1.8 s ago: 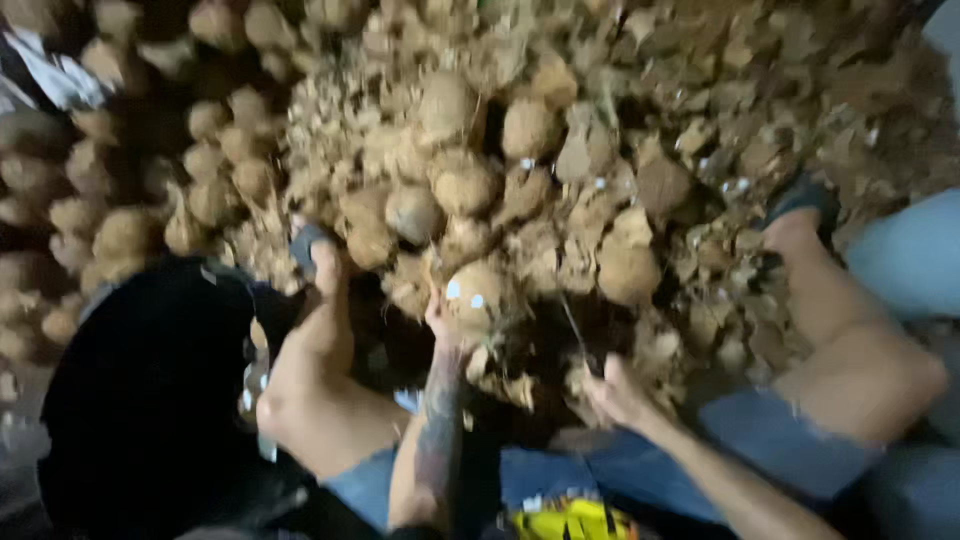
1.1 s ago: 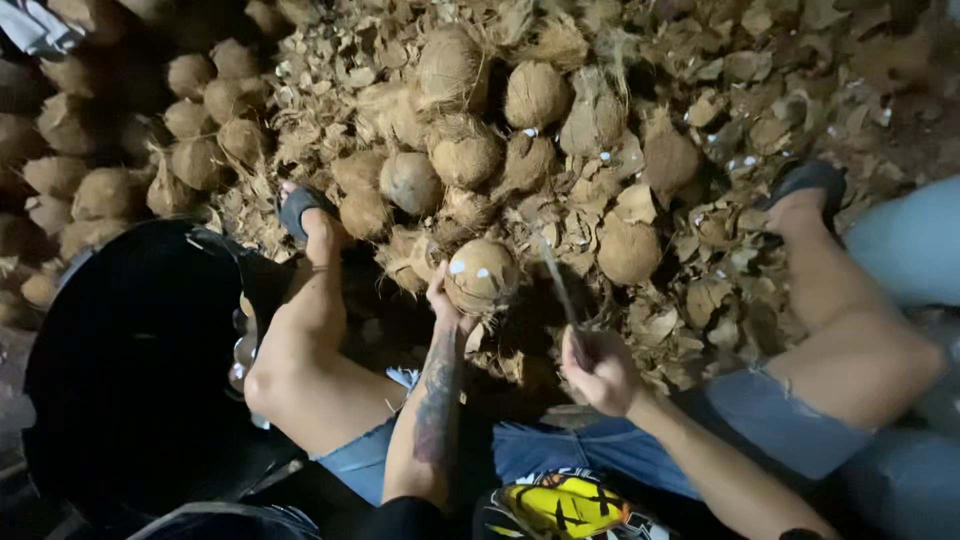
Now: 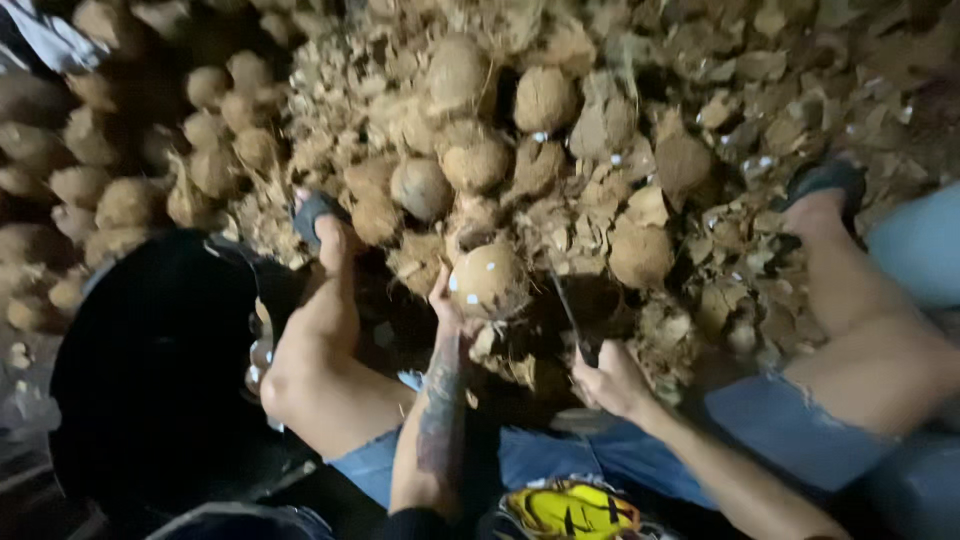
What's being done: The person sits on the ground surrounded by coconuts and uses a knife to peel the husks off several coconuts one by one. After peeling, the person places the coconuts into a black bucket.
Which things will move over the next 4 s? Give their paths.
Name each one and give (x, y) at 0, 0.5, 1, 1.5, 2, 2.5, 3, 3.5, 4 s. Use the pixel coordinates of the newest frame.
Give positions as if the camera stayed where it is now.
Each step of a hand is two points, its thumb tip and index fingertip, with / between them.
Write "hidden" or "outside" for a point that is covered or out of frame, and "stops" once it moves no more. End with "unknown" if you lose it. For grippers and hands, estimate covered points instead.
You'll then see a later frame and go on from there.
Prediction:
peeled coconut with white spots: (489, 282) (492, 287) (504, 294) (493, 291) (501, 290) (501, 287) (484, 278) (487, 281) (497, 286)
curved knife: (571, 320) (579, 334) (577, 330) (556, 338) (670, 404) (594, 305) (555, 313) (586, 336) (549, 319)
left hand: (447, 260)/(474, 262) (453, 277)/(482, 268) (472, 266)/(490, 262) (453, 271)/(482, 265) (470, 277)/(496, 276) (463, 272)/(493, 268) (442, 264)/(479, 259) (448, 273)/(480, 262) (466, 270)/(497, 266)
right hand: (573, 379)/(586, 409) (583, 387)/(596, 416) (598, 381)/(611, 383) (565, 419)/(581, 389) (578, 391)/(577, 405) (566, 381)/(587, 398) (571, 371)/(583, 393) (577, 382)/(581, 397) (571, 378)/(572, 358)

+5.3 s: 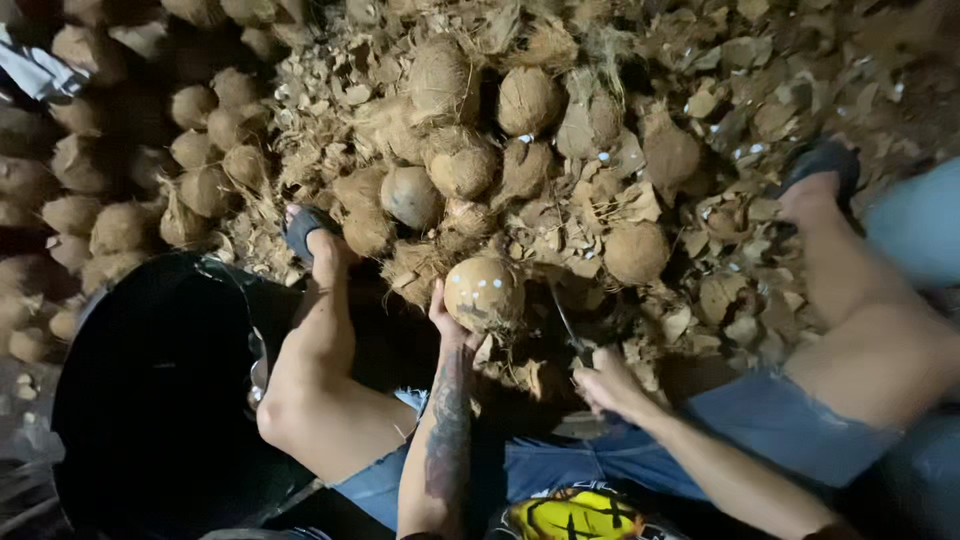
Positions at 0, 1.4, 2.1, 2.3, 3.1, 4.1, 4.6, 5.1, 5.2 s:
peeled coconut with white spots: (483, 294) (487, 294) (486, 296) (488, 290) (502, 333) (495, 291) (490, 293) (485, 282) (481, 284)
curved knife: (570, 327) (583, 328) (648, 292) (535, 330) (644, 289) (681, 354) (634, 268) (535, 317) (528, 321)
left hand: (440, 284)/(473, 272) (451, 272)/(480, 270) (456, 283)/(480, 277) (457, 278)/(475, 265) (473, 306)/(507, 306) (460, 274)/(489, 272) (458, 270)/(484, 267) (446, 275)/(473, 267) (443, 273)/(470, 262)
right hand: (569, 406)/(579, 394) (573, 371)/(587, 391) (589, 386)/(603, 414) (555, 394)/(576, 420) (613, 380)/(620, 392) (592, 415)/(600, 434) (600, 349)/(602, 374) (565, 380)/(572, 380) (559, 390)/(565, 393)

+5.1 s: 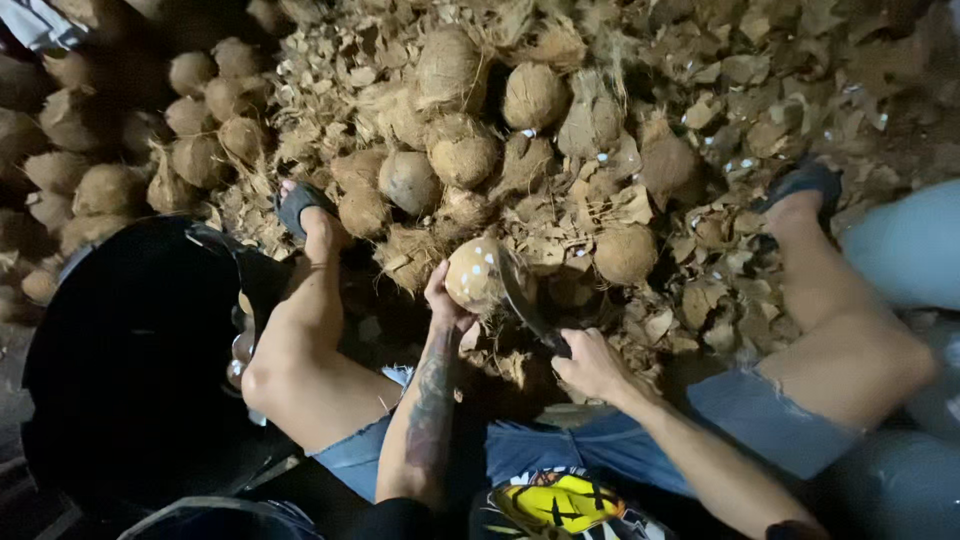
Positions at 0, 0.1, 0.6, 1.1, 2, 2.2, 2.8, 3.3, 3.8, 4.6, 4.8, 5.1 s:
curved knife: (528, 312) (521, 315) (540, 350) (543, 310) (527, 337) (541, 316) (586, 287) (553, 324) (572, 339) (614, 262) (659, 418) (553, 306)
left hand: (444, 266)/(470, 261) (441, 264)/(467, 256) (468, 278)/(492, 253) (457, 262)/(484, 259) (448, 263)/(481, 260) (449, 268)/(484, 258) (442, 261)/(479, 254) (460, 273)/(477, 262) (447, 272)/(470, 265) (422, 258)/(454, 252) (443, 268)/(472, 263) (444, 266)/(470, 263)
right hand: (555, 375)/(562, 375) (548, 383)/(554, 387) (540, 413)/(545, 417) (594, 388)/(591, 396) (558, 399)/(563, 402) (535, 413)/(544, 423) (569, 364)/(573, 381) (560, 383)/(569, 403) (554, 377)/(566, 408) (568, 341)/(577, 369) (557, 371)/(561, 364) (548, 374)/(565, 404)

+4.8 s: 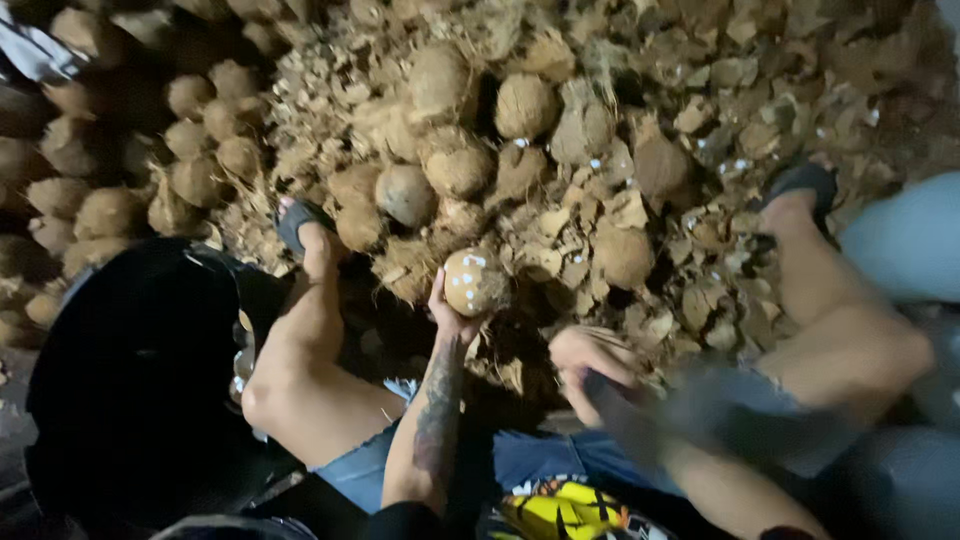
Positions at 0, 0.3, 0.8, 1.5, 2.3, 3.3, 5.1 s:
peeled coconut with white spots: (474, 282) (476, 280) (470, 287) (460, 279) (477, 292) (468, 289) (484, 299)
curved knife: (660, 420) (550, 310) (569, 337) (566, 320) (621, 364) (532, 327) (651, 363)
left hand: (441, 277)/(470, 270) (442, 275)/(468, 271) (431, 272)/(461, 266) (417, 271)/(452, 266) (445, 272)/(477, 269) (432, 268)/(470, 260) (454, 278)/(483, 271)
right hand: (556, 376)/(560, 369) (548, 380)/(567, 409) (556, 378)/(566, 402) (559, 383)/(566, 410) (558, 384)/(569, 389) (567, 392)/(580, 396) (599, 402)/(618, 356)

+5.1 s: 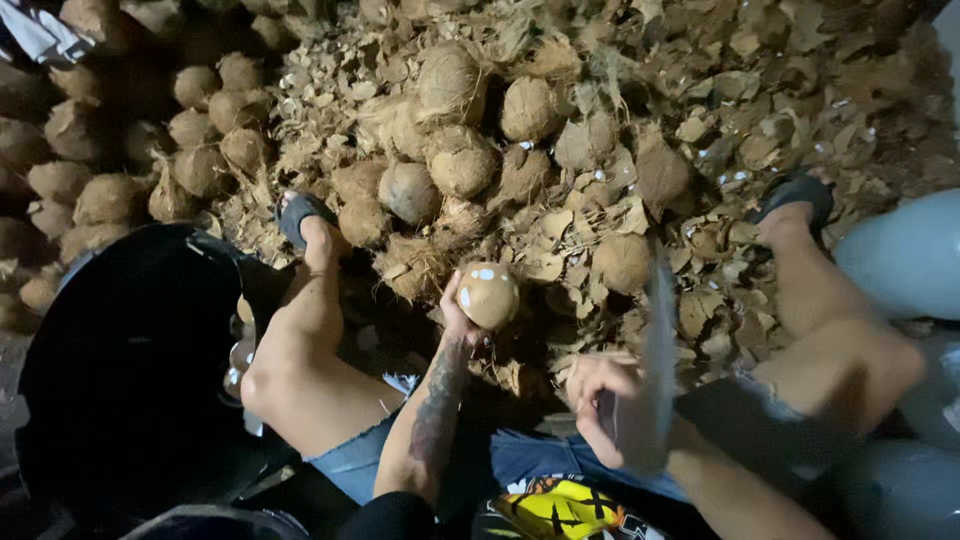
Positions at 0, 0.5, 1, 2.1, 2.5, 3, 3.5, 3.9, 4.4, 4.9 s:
peeled coconut with white spots: (487, 294) (490, 288) (478, 286) (469, 284) (485, 295) (494, 299) (495, 298) (483, 272) (480, 286) (474, 281)
curved knife: (655, 360) (536, 321) (547, 326) (565, 334) (533, 388) (555, 378) (575, 313) (561, 301) (539, 325) (525, 310)
left hand: (459, 272)/(487, 266) (456, 267)/(495, 264) (443, 272)/(473, 265) (431, 254)/(465, 245) (457, 276)/(480, 273) (476, 274)/(497, 279) (468, 268)/(492, 273) (450, 255)/(474, 260) (450, 268)/(479, 265) (440, 272)/(465, 266)
right hand: (601, 397)/(624, 351) (557, 389)/(566, 381) (554, 384)/(566, 401) (552, 377)/(566, 394) (559, 420)/(560, 373) (581, 435)/(565, 375) (569, 387)/(580, 380) (566, 367)/(573, 364) (550, 374)/(559, 374) (540, 368)/(540, 351)

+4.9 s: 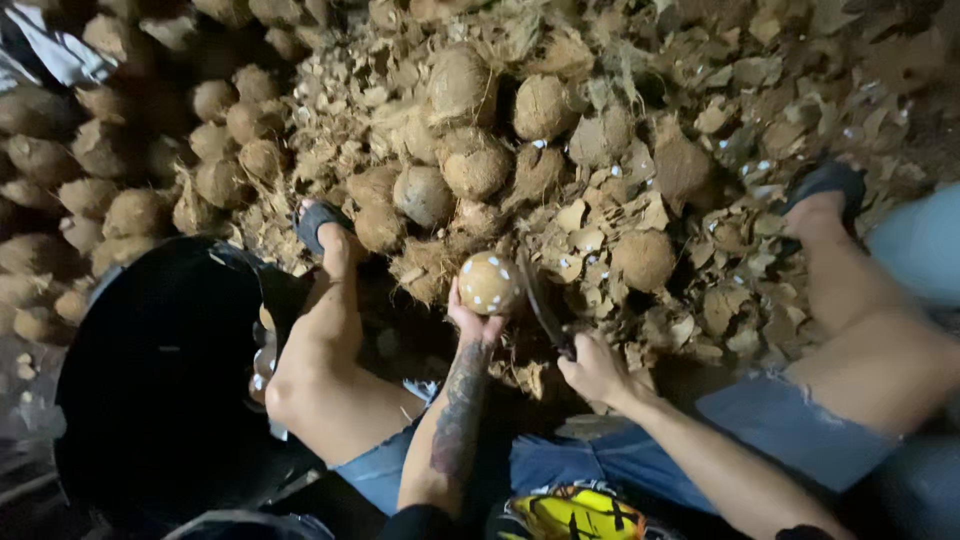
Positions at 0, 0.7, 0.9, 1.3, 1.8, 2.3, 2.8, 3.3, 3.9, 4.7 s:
peeled coconut with white spots: (489, 283) (488, 280) (485, 284) (480, 280) (500, 283) (452, 256) (169, 277) (201, 382) (219, 381) (221, 376)
curved knife: (543, 310) (575, 245) (577, 228) (575, 218) (576, 234) (576, 234) (576, 234) hidden hidden hidden
left hand: (454, 275)/(480, 268) (457, 268)/(478, 264) (456, 270)/(477, 267) (451, 266)/(469, 263) (471, 263)/(493, 264) (410, 238)/(450, 248) (76, 298)/(167, 275) (112, 412)/(201, 381) (144, 405)/(185, 395) (151, 394)/(194, 375)
right hand: (560, 369)/(560, 351) (581, 300)/(597, 289) (578, 279)/(597, 257) (581, 265)/(599, 236) (501, 274)/(513, 263) (441, 245)/(449, 225) (167, 246)/(182, 232) (186, 376)/(196, 369) (213, 373)/(238, 358) (207, 312)/(201, 305)

